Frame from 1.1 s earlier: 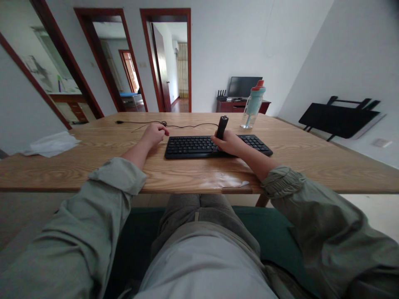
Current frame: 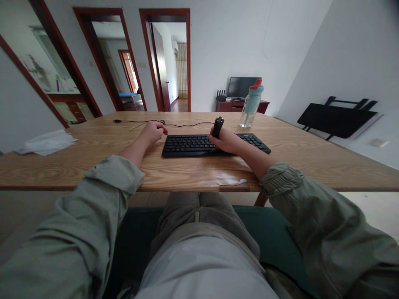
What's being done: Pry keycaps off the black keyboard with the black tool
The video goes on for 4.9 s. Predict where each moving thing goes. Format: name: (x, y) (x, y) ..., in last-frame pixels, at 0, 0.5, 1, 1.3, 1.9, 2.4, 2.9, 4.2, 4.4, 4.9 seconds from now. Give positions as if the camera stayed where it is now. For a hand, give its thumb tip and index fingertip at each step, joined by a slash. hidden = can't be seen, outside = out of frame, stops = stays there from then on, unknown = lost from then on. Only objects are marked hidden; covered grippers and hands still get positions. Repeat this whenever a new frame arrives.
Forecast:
black pry tool: (218, 129) (227, 126) (227, 129) (227, 128) (226, 130) (227, 128) (227, 133) (227, 135) (227, 138) (228, 130)
left hand: (162, 132)/(167, 133) (161, 132)/(167, 134) (161, 132)/(167, 133) (161, 132)/(167, 133) (167, 133)/(172, 134) (211, 148)/(213, 149) (211, 149)/(212, 153) (213, 149)/(211, 152) (213, 149)/(211, 152) (212, 148)/(213, 150)
right hand: (208, 138)/(212, 140) (214, 135)/(219, 140) (210, 136)/(214, 138) (210, 136)/(214, 138) (214, 137)/(216, 140) (213, 136)/(215, 139) (214, 139)/(216, 142) (214, 141)/(215, 143) (215, 142)/(216, 145) (214, 136)/(216, 140)

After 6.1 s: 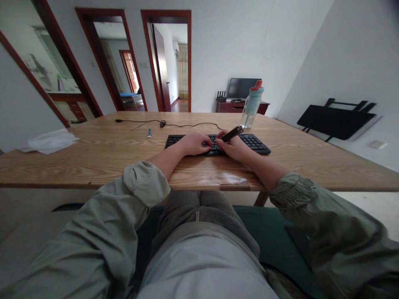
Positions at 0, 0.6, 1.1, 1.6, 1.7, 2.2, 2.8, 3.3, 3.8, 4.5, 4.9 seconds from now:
black pry tool: (230, 135) (230, 134) (225, 130) (223, 129) (224, 130) (223, 129) (221, 129) (225, 127) (227, 127) (231, 131) (231, 129)
right hand: (217, 140)/(217, 140) (214, 143)/(217, 145) (211, 143)/(215, 144) (211, 145)/(214, 145) (211, 147)/(213, 146) (210, 146)/(213, 146) (209, 145)/(212, 146) (209, 140)/(215, 142) (212, 138)/(215, 140) (212, 139)/(216, 141) (216, 135)/(219, 141)

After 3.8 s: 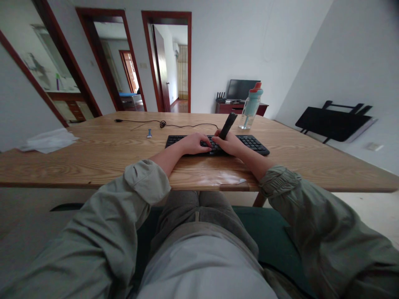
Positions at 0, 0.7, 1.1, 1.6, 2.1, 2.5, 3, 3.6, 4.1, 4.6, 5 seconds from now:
black pry tool: (226, 127) (231, 132) (231, 130) (230, 132) (227, 145) (221, 151) (228, 143) (225, 130) stops
right hand: (212, 138)/(214, 140) (212, 139)/(216, 141) (216, 136)/(218, 141) (217, 140)/(218, 142) (215, 147)/(214, 149) (213, 152)/(211, 149) (215, 146)/(215, 148) (212, 139)/(216, 145) (211, 141)/(216, 145) stops

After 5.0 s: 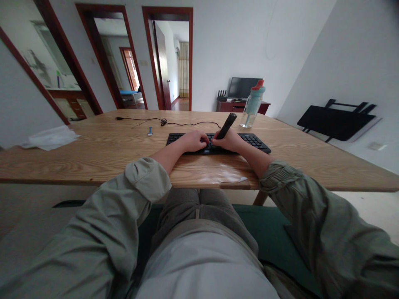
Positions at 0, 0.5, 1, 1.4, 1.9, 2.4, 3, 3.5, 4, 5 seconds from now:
black pry tool: (225, 128) (224, 128) (225, 128) (222, 127) (221, 127) (219, 127) stops
left hand: (204, 145)/(208, 145) (205, 145)/(209, 146) (213, 148)/(211, 150) (213, 149)/(212, 148) (214, 149)/(213, 148) (215, 146)/(216, 143) (214, 147)/(213, 145) (212, 147)/(215, 143) (211, 148)/(212, 148) (196, 132)/(196, 132)
right hand: (212, 142)/(215, 143) (211, 143)/(214, 143) (209, 143)/(214, 140) (216, 146)/(215, 146) (215, 146)/(214, 146) (215, 144)/(219, 148) (214, 146)/(216, 147) (214, 138)/(212, 137) (207, 128)/(210, 132) (205, 134)/(210, 138)

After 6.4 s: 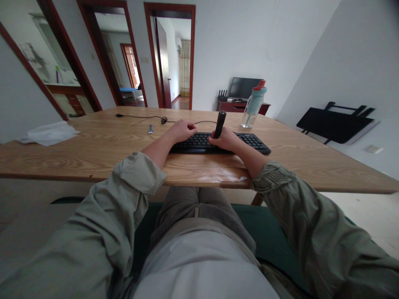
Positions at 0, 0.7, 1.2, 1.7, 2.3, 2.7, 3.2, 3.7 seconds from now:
black pry tool: (219, 126) (218, 124) (217, 124) (219, 129) (230, 122) (228, 122) (221, 120) (219, 122)
left hand: (196, 131)/(196, 133) (198, 134)/(198, 136) (203, 139)/(203, 140) (203, 139)/(202, 142) (209, 143)/(210, 142) (214, 143)/(219, 141) (215, 141)/(213, 143) (212, 142)/(213, 142)
right hand: (208, 140)/(211, 143) (208, 139)/(211, 140) (207, 139)/(211, 140) (208, 140)/(212, 143) (217, 130)/(218, 134) (213, 132)/(219, 133) (215, 128)/(220, 121) (215, 130)/(213, 125)

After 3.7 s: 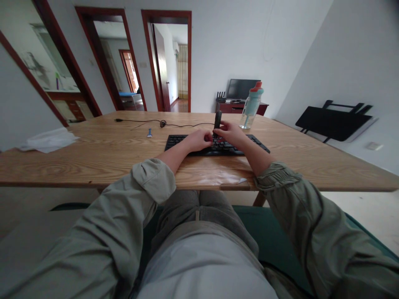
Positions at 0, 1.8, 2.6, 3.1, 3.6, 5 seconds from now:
black pry tool: (217, 124) (212, 131) (214, 131) (213, 128) (215, 127) (214, 125)
right hand: (213, 132)/(211, 127) (210, 134)/(210, 136) stops

